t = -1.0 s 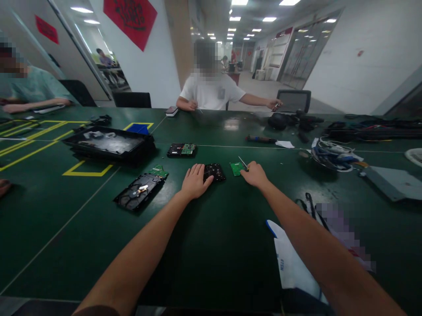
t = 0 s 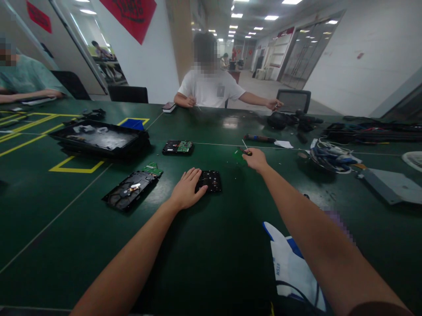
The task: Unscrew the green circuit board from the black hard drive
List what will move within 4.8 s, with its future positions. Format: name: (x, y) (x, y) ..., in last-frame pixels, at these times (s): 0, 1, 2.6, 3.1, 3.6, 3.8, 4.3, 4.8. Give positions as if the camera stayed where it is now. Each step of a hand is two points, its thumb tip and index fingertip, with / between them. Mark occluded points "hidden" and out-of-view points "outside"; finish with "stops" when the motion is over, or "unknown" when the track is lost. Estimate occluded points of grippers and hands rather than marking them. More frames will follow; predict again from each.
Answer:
black hard drive: (205, 182) (205, 183) (203, 184) (203, 184) (204, 182) (206, 178) (230, 176) (215, 184)
green circuit board: (239, 155) (227, 158) (241, 164) (245, 161) (247, 164) (255, 167) (269, 169) (253, 170)
yellow and black screwdriver: (248, 151) (234, 155) (248, 166) (255, 177) (256, 178) (266, 176) (276, 178) (266, 181)
left hand: (206, 186)/(202, 170) (206, 186)/(204, 170) outside outside (216, 188)/(202, 171) (219, 186)/(208, 169) (244, 185)/(235, 167) (227, 193)/(218, 174)
right hand: (243, 155)/(243, 153) (233, 156)/(230, 154) (245, 169)/(243, 168) (247, 164)/(251, 162) (250, 167)/(253, 165) (258, 167)/(261, 165) (272, 170)/(274, 170) (259, 168)/(261, 168)

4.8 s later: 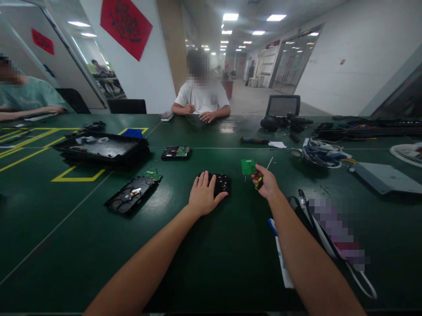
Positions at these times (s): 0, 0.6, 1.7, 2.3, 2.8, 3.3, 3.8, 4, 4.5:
black hard drive: (214, 184) (212, 185) (212, 186) (213, 186) (211, 188) (210, 187) (209, 180) stops
green circuit board: (249, 168) (220, 182) (219, 184) (220, 184) (220, 185) (221, 185) (218, 184) (215, 182) hidden
yellow and black screwdriver: (262, 178) (239, 180) (231, 179) (232, 179) (232, 178) (252, 173) (247, 176) stops
left hand: (226, 192)/(216, 174) (213, 194)/(202, 175) (215, 199)/(218, 186) (216, 199)/(219, 187) (223, 204)/(223, 186) (234, 202)/(222, 188) (213, 195)/(220, 182) (213, 192)/(216, 181) (233, 184)/(221, 178)
right hand: (254, 166)/(256, 166) (227, 182)/(227, 173) (224, 183)/(226, 177) (225, 184)/(226, 178) (225, 182)/(227, 180) (246, 167)/(244, 169) (240, 178)/(245, 174) (242, 178)/(245, 176) (244, 177)/(246, 175)

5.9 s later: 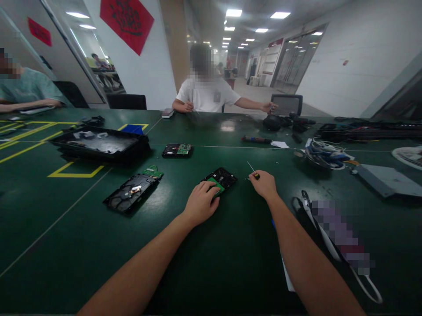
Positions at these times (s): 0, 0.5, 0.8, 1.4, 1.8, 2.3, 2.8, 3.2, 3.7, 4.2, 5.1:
yellow and black screwdriver: (256, 174) (253, 175) (252, 176) (250, 176) (250, 175) (251, 175) (252, 175) (253, 175) (257, 172) (260, 172) (265, 169)
left hand: (217, 198)/(222, 189) (217, 197)/(221, 189) (217, 197)/(221, 189) (218, 197)/(209, 181) (215, 197)/(209, 180) (215, 197)/(207, 176) (214, 195)/(210, 180) (213, 195)/(210, 180) (213, 195)/(210, 180) (215, 196)/(208, 175) (212, 202)/(210, 180)
right hand: (251, 175)/(251, 177) (249, 176)/(250, 178) (247, 177)/(250, 178) (247, 177)/(248, 177) (248, 176)/(248, 177) (248, 176)/(248, 177) (248, 176)/(248, 177) (248, 175)/(249, 176) (252, 172)/(252, 173) (253, 172)/(254, 172) (252, 168)/(256, 168)

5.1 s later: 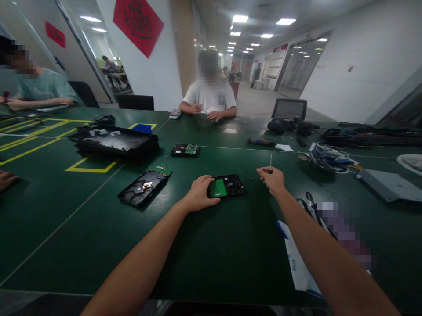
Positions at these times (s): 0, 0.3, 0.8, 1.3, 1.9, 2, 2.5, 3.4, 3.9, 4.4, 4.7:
black hard drive: (226, 186) (230, 188) (232, 190) stops
green circuit board: (218, 188) (222, 190) (225, 191) stops
yellow and black screwdriver: (270, 170) (265, 171) (241, 176) (234, 178) (233, 176) (236, 175) (239, 170) (242, 154) (243, 158) (240, 152) (244, 156)
right hand: (258, 169)/(261, 169) (255, 163)/(255, 163) (236, 176)/(235, 176) (230, 182)/(231, 182) (229, 181)/(231, 181) (229, 179)/(231, 180) (236, 177)/(234, 170) (242, 154)/(241, 143) (241, 155)/(239, 154) (239, 149)/(239, 146) (241, 150)/(244, 151)

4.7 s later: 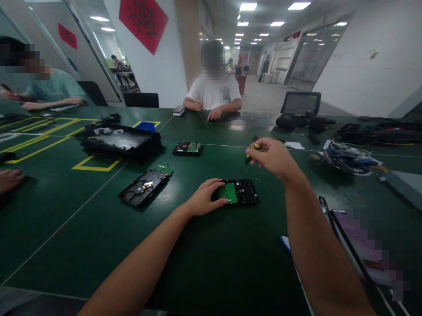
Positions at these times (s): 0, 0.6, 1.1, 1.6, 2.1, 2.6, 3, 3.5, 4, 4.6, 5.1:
yellow and black screwdriver: (249, 156) (252, 153) (258, 146) (253, 153) (245, 162) (243, 162) (242, 165) (244, 164) (246, 157) (241, 160) (239, 161)
right hand: (246, 150)/(249, 150) (247, 145)/(250, 143) (256, 133)/(259, 132) (250, 142)/(251, 140) (242, 155)/(242, 155) (245, 163)/(239, 157) (243, 165)/(239, 161) (244, 162)/(239, 157) (244, 155)/(242, 151) (240, 158)/(238, 153) (238, 160)/(236, 154)

